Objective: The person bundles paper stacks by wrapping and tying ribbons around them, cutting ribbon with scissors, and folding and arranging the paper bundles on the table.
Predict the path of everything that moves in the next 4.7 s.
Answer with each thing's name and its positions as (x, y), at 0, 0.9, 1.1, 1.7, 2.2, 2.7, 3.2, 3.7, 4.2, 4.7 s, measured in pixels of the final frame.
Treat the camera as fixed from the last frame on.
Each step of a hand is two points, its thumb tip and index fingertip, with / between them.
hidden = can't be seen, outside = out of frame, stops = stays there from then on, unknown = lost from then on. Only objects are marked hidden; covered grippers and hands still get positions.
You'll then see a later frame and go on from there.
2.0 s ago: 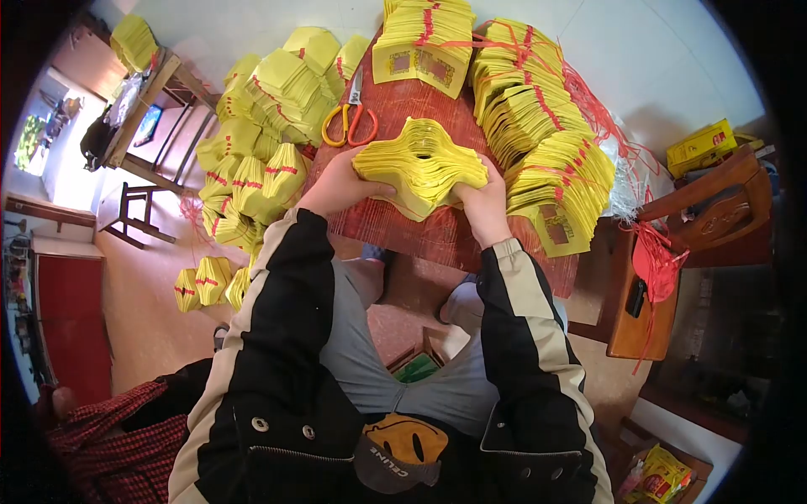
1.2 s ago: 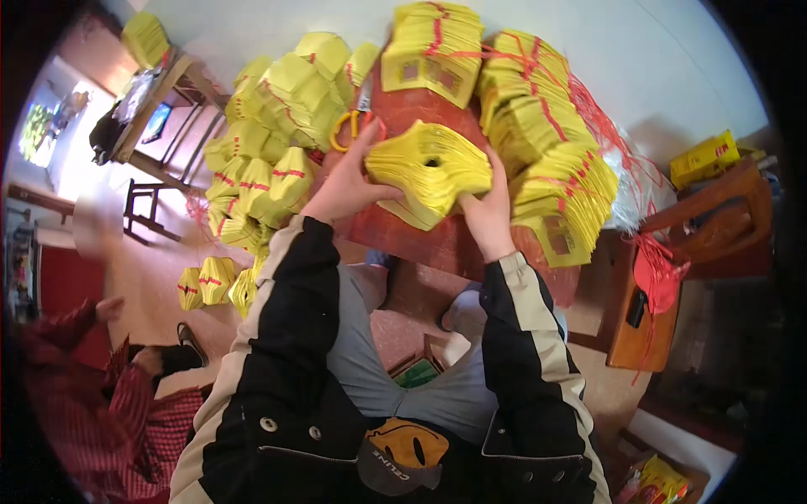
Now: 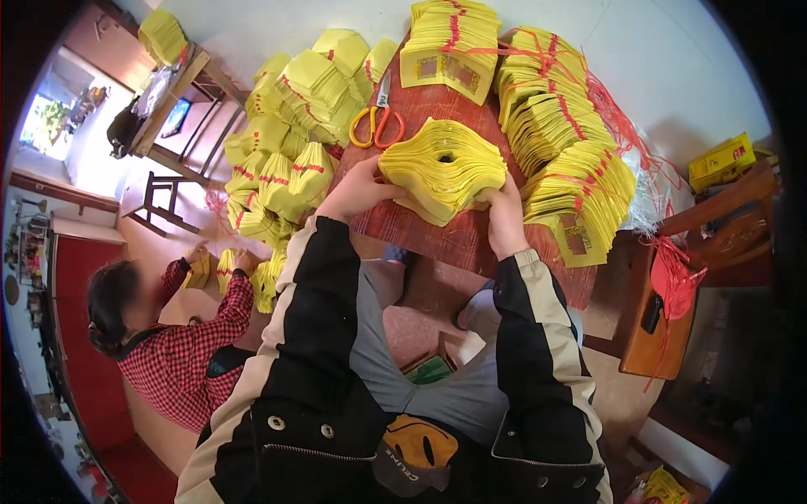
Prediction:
tied bundle of yellow paper: (443, 169) (447, 172) (441, 166) (449, 164) (429, 162) (432, 161) (425, 162) (425, 162) (425, 162) (431, 156)
length of red ribbon: hidden hidden hidden hidden (475, 204) (536, 192) (578, 237) (598, 300) (550, 272) (484, 238)
left hand: (404, 194)/(407, 164) (416, 203)/(418, 170) (407, 171)/(406, 153) (395, 143)/(408, 142) (412, 148)/(382, 125) (442, 207)/(443, 162) (459, 223)/(481, 187) (487, 382)/(501, 370) (425, 291)/(406, 247) (417, 176)/(390, 128)
right hand: (481, 193)/(483, 163) (475, 188)/(479, 164) (482, 175)/(481, 163) (513, 146)/(482, 145) (460, 220)/(465, 212) (577, 185)/(573, 218) (638, 279)/(634, 301) (661, 334)/(657, 348) (475, 225)/(491, 194) (481, 252)/(476, 263)

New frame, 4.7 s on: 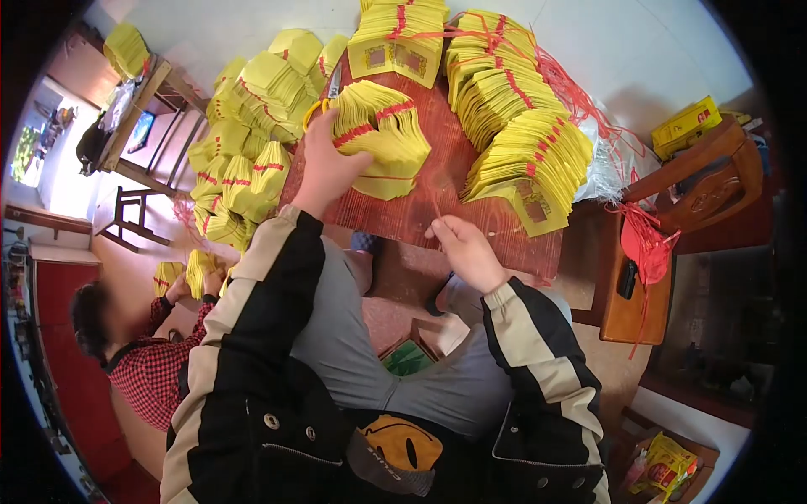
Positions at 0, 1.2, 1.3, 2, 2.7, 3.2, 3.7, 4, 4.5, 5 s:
tied bundle of yellow paper: (380, 139) (378, 134) (380, 129) (384, 127) (374, 164) (384, 153) (387, 152) (387, 154) (390, 147) (392, 140)
left hand: (366, 157)/(337, 114) (364, 181)/(335, 133) (367, 178)/(339, 130) (369, 164)/(347, 127) (343, 177)/(348, 148) (358, 177)/(352, 138) (365, 176)/(352, 126) (363, 172)/(356, 137) (364, 170)/(354, 137) (359, 169)/(344, 135)
right hand: (435, 225)/(433, 238) (381, 194)/(385, 192) (382, 178)/(381, 187) (422, 160)/(432, 131) (400, 183)/(403, 152) (411, 175)/(418, 127) (425, 171)/(423, 117) (414, 156)/(394, 97) (414, 154)/(410, 112) (362, 171)/(360, 94)

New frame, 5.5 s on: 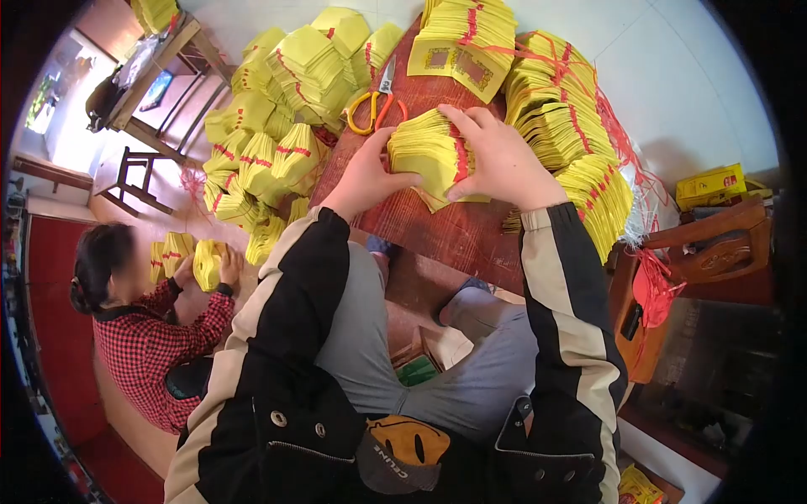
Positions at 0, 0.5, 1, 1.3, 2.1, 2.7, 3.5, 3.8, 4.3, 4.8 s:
scissors with yellow and orange handles: (380, 102) (380, 102) (380, 102) (384, 95) (296, 231) (370, 216) (377, 223) (292, 188) (362, 151) (364, 148)
length of red ribbon: hidden hidden hidden hidden (421, 254) (411, 267) (407, 283) (396, 349) (698, 379) (514, 346)
left hand: (418, 178)/(405, 135) (419, 182)/(408, 145) (381, 152)/(392, 126) (385, 122)/(364, 110) (295, 251)/(283, 241) (352, 221)/(336, 215) (355, 214)/(351, 204) (278, 205)/(268, 192) (364, 156)/(352, 148) (493, 346)/(500, 337)
right hand: (456, 195)/(446, 107) (467, 191)/(459, 116) (500, 176)/(496, 119) (452, 242)/(464, 231) (423, 267)/(416, 278) (409, 276)/(404, 284) (411, 291)/(411, 297) (409, 358)/(409, 355) (674, 402)/(665, 385) (503, 366)/(511, 365)

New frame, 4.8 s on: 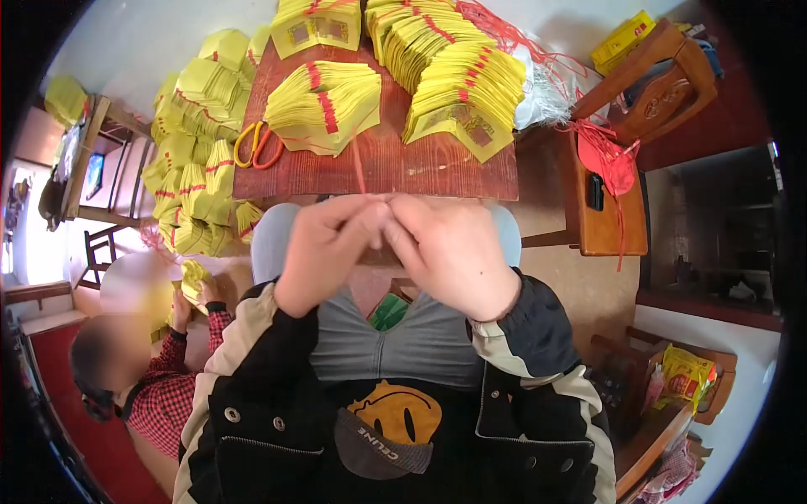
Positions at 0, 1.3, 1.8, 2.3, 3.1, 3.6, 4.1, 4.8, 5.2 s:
tied bundle of yellow paper: (323, 106) (323, 106) (323, 106) (323, 106) (328, 106) (325, 112) (324, 118) (330, 125) (328, 124)
length of red ribbon: (366, 189) (340, 228) (309, 285) (318, 294) stops
left hand: (380, 217)/(389, 209) (93, 266)/(98, 259) (359, 356)/(368, 354) (241, 296)/(240, 296) (299, 138)/(292, 106) (288, 122)/(294, 122) (282, 119)/(293, 128) (299, 163)/(287, 128) (301, 164)/(288, 128)
right hand: (388, 226)/(403, 226) (615, 216)/(615, 214) (356, 335)/(323, 237) (387, 285)/(378, 268) (360, 105)/(361, 68) (353, 100)/(351, 95) (363, 99)/(359, 106) (368, 128)/(376, 103) (372, 119)/(375, 108)

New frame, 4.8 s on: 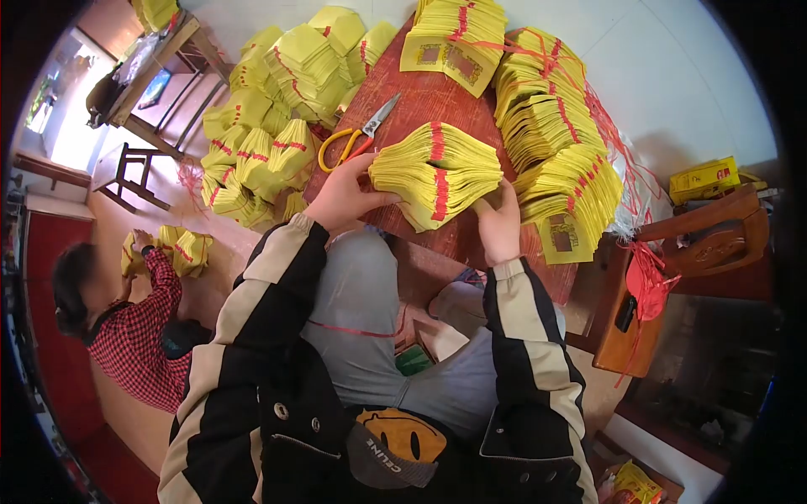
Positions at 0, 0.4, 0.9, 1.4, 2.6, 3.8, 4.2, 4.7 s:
tied bundle of yellow paper: (436, 174) (436, 173) (441, 166) (447, 171) (446, 172) (450, 165) (448, 164) (448, 148)
left hand: (397, 206)/(396, 160) (397, 206)/(397, 161) (406, 208)/(402, 153) (416, 121)/(422, 140) (426, 207)/(423, 150) (406, 137)/(413, 132) (412, 171)/(402, 171) (357, 165)/(339, 151)
right hand: (473, 196)/(488, 172) (484, 194)/(487, 179) (494, 168)/(499, 156) (487, 121)/(472, 129) (460, 197)/(474, 161) (506, 160)/(490, 145) (431, 235)/(463, 201) (438, 192)/(456, 182)

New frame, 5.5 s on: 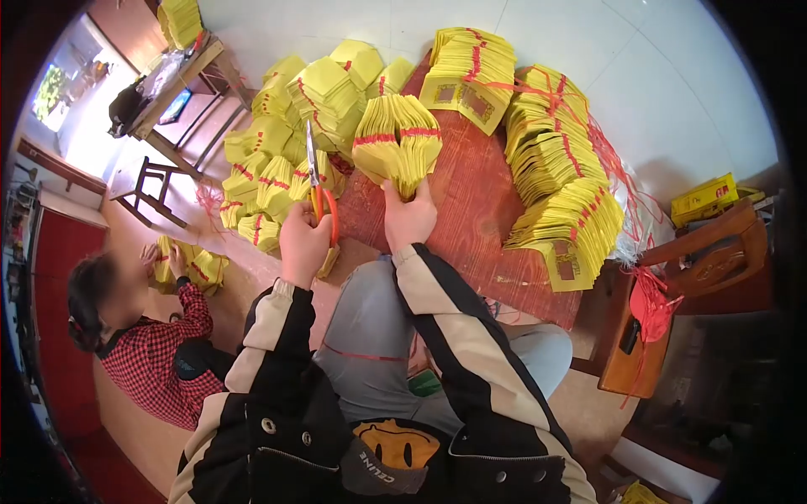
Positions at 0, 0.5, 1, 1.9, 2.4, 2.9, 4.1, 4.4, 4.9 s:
scissors with yellow and orange handles: (317, 189) (452, 200) (454, 188) (441, 185) stops
thin stack of yellow foil-printed paper: (559, 261) (559, 261) (561, 251) (527, 263) (476, 218) (458, 216) (482, 218) (479, 219) (476, 226)
left hand: (326, 217)/(316, 210) (438, 234)/(422, 210) (444, 210)/(433, 190) (523, 269)/(527, 242) (472, 216)/(483, 203) (461, 209)/(472, 209) (475, 209)/(483, 198) (471, 208)/(475, 194) (473, 212)/(485, 207)
right hand: (390, 183)/(420, 163) (432, 272)/(441, 244) (577, 261)/(589, 246) (550, 257)/(549, 241) (537, 220)/(530, 219) (528, 176)/(524, 175) (517, 211)/(507, 203) (518, 212)/(506, 205) (512, 214)/(507, 209)

